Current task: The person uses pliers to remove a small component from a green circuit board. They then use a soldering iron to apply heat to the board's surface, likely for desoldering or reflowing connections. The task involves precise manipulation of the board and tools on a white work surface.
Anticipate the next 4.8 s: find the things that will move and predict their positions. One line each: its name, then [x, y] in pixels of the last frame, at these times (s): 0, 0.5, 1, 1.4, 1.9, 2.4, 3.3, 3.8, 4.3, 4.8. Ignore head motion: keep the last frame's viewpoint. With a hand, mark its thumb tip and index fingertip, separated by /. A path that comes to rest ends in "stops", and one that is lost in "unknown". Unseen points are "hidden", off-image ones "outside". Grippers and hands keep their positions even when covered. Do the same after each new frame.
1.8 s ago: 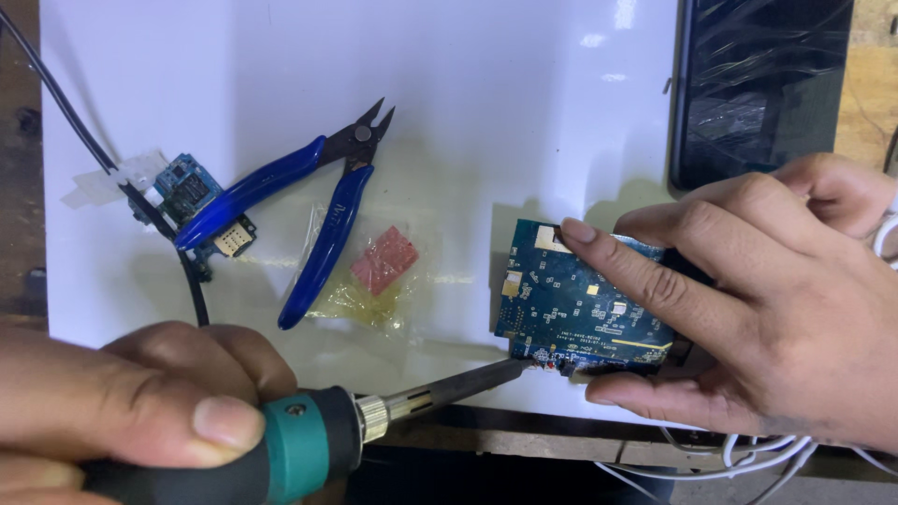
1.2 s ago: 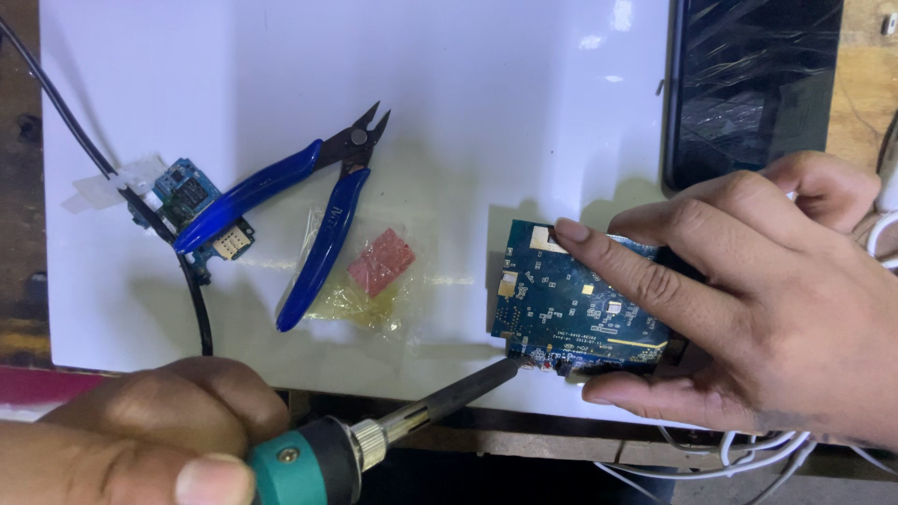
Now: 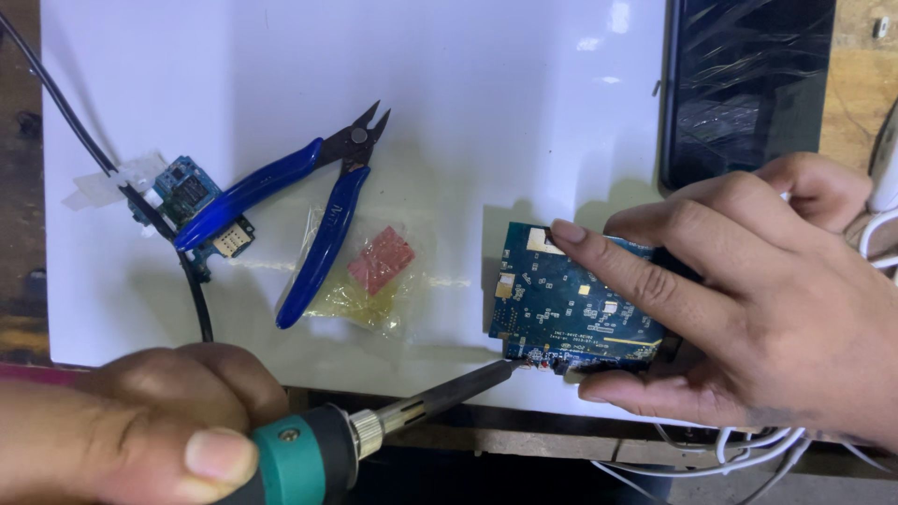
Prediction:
teal and black soldering iron: [290, 460] [298, 407] [296, 346] [290, 360] [285, 330] [279, 313] [284, 301] [258, 314] [291, 338] [276, 383]
left hand: [189, 491]/[232, 473] [113, 435]/[180, 383] [184, 331]/[143, 289] [174, 361]/[125, 295] [152, 301]/[117, 254] [155, 359]/[151, 261] [111, 345]/[141, 294] [69, 334]/[123, 307] [78, 328]/[134, 329] [110, 340]/[125, 330]
right hand: [590, 380]/[568, 230] [584, 382]/[566, 243] [584, 390]/[560, 249] [583, 388]/[558, 245] [583, 392]/[558, 243] [585, 397]/[562, 241] [588, 392]/[562, 238] [589, 396]/[562, 242] [594, 378]/[573, 246] [586, 369]/[565, 247]

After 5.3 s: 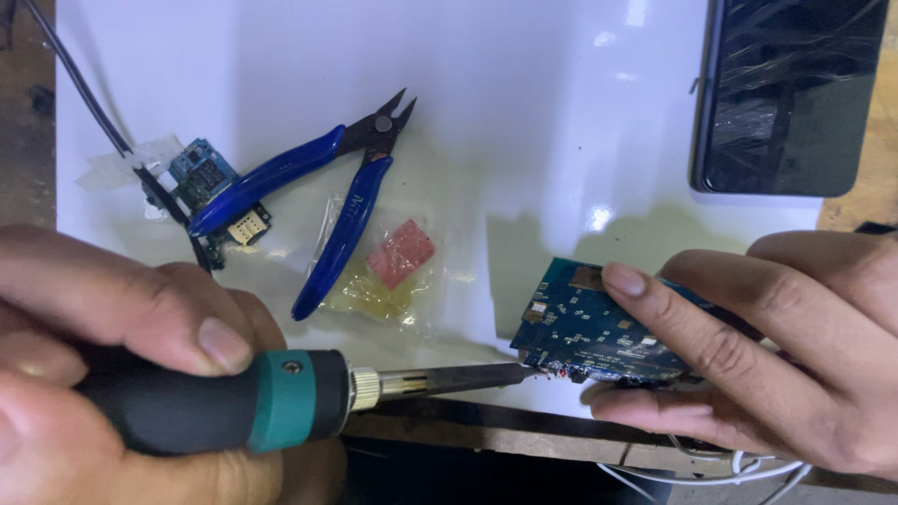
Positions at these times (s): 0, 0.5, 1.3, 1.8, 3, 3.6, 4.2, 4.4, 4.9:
teal and black soldering iron: [283, 400] [310, 386] [314, 355] [310, 347] [279, 346] [247, 351] [314, 349] [319, 343] [252, 374]
large blue-green circuit board: [603, 324] [606, 310] [603, 317] [600, 314] [611, 303] [610, 304] [601, 304] [601, 302] [608, 305]
left hand: [71, 318]/[179, 330] [84, 383]/[129, 325] [112, 307]/[141, 308] [96, 291]/[151, 313] [23, 266]/[143, 336] outside/[121, 331] [51, 265]/[144, 308] [57, 268]/[148, 311] [27, 248]/[92, 301]
right hand: [627, 387]/[621, 267] [626, 386]/[613, 272] [624, 394]/[610, 262] [619, 385]/[607, 253] [624, 389]/[616, 241] [617, 397]/[607, 245] [614, 391]/[600, 247] [613, 390]/[598, 246] [621, 390]/[609, 252]

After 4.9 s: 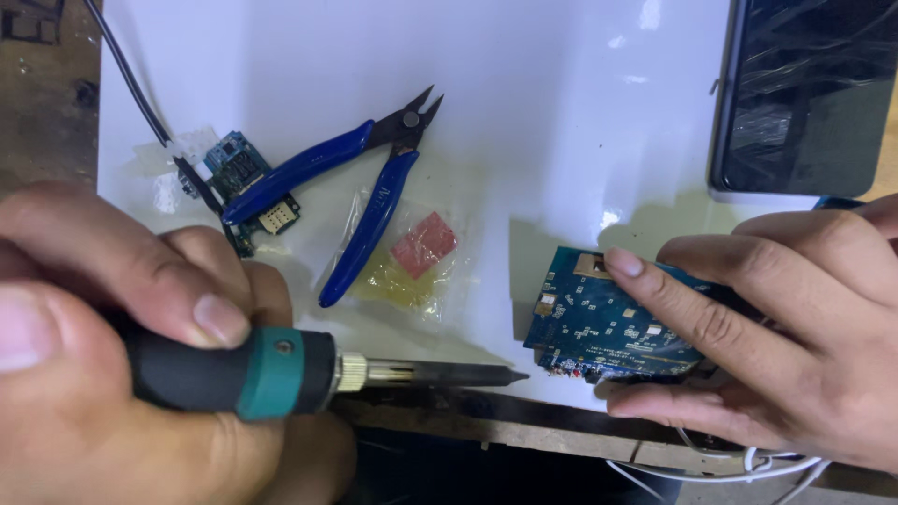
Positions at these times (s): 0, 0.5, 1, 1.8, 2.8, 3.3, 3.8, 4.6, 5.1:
teal and black soldering iron: [272, 373] [286, 347] [270, 333] [332, 332] [349, 302] [372, 451] [354, 353] [340, 335] [342, 342]
left hand: [75, 250]/[129, 300] [56, 262]/[108, 298] [56, 266]/[102, 295] [127, 266]/[153, 285] [138, 258]/[156, 273] [280, 480]/[308, 461] [204, 334]/[245, 292] [196, 286]/[217, 266] [188, 274]/[209, 268]
right hand: [631, 400]/[619, 263] [636, 408]/[625, 255] [640, 410]/[628, 258] [616, 404]/[615, 258] [617, 407]/[611, 255] [616, 409]/[609, 253] [615, 407]/[602, 253] [615, 421]/[605, 264] [617, 423]/[598, 262]

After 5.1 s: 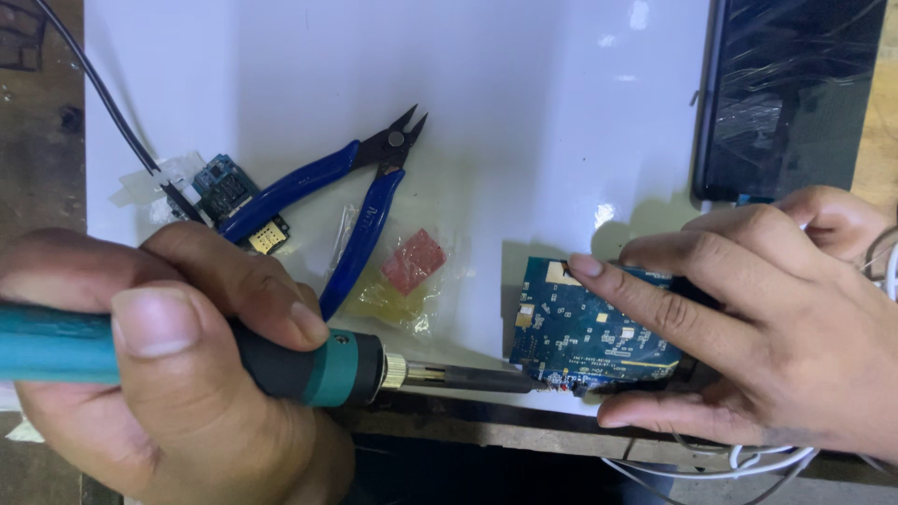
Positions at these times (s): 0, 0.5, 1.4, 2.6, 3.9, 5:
teal and black soldering iron: [333, 368] [331, 374] [323, 383] [321, 378] [171, 420] [308, 359]
large blue-green circuit board: [598, 325] [605, 314] [612, 312] [612, 315] [722, 363] [637, 276]
left hand: [166, 317]/[188, 299] [152, 313]/[188, 303] [121, 335]/[178, 322] [126, 320]/[178, 316] [27, 406]/[71, 348] [21, 309]/[142, 293]
right hand: [610, 420]/[586, 263] [619, 403]/[593, 246] [630, 406]/[602, 245] [637, 426]/[598, 243] [807, 482]/[754, 347] [651, 389]/[630, 277]

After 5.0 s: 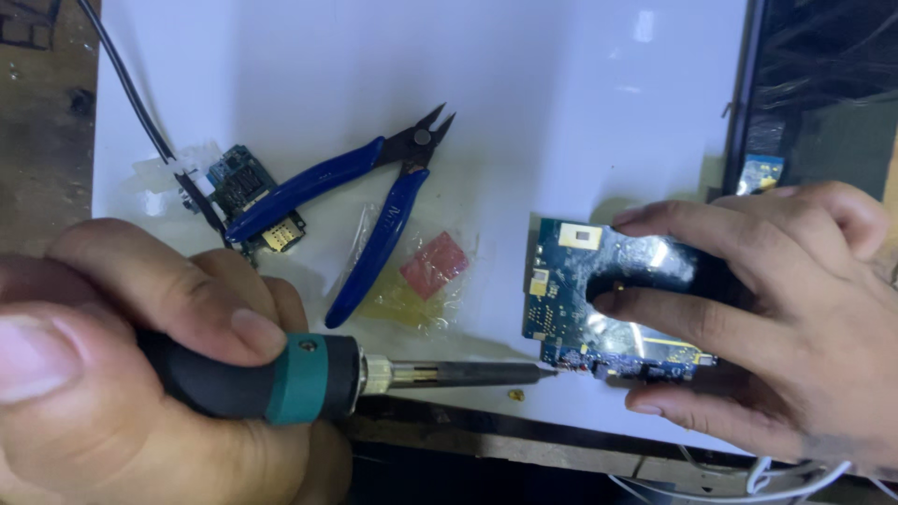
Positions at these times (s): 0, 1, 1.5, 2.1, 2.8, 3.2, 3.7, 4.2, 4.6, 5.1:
teal and black soldering iron: [299, 379] [310, 380] [319, 335] [313, 367] [240, 374] [257, 366] [235, 360] [285, 374] [294, 382] [300, 342]
large blue-green circuit board: [626, 302] [601, 301] [607, 304] [598, 308] [606, 315] [610, 318] [601, 327] [612, 324] [607, 321] [603, 315]
left hand: [15, 331]/[135, 310] [156, 374]/[174, 383] [237, 278]/[206, 288] [132, 337]/[203, 327] [173, 362]/[174, 302] [287, 315]/[171, 267] [254, 327]/[140, 269] [147, 319]/[138, 275] [131, 348]/[189, 319] [174, 276]/[185, 246]
right hand: [636, 413]/[619, 303] [621, 413]/[582, 299] [618, 419]/[580, 308] [613, 415]/[578, 305] [634, 428]/[592, 317] [637, 436]/[595, 319] [623, 454]/[585, 330] [636, 423]/[594, 321] [617, 434]/[589, 323] [622, 445]/[583, 315]

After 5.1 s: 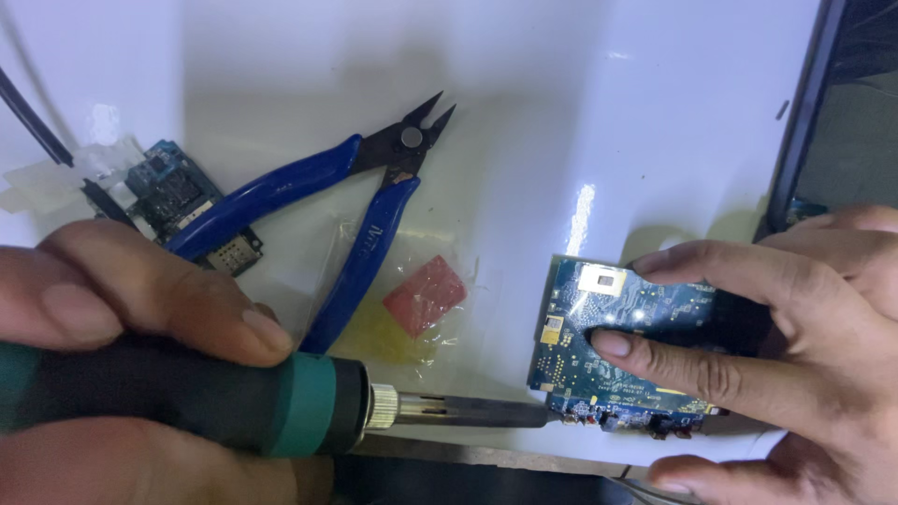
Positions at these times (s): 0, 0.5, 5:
teal and black soldering iron: [303, 404] [298, 427] hidden
large blue-green circuit board: [631, 346] [628, 350] [628, 371]
left hand: [138, 345]/[147, 290] [78, 375]/[161, 395] unknown
right hand: [649, 485]/[614, 350] [650, 470]/[610, 356] [656, 465]/[611, 374]

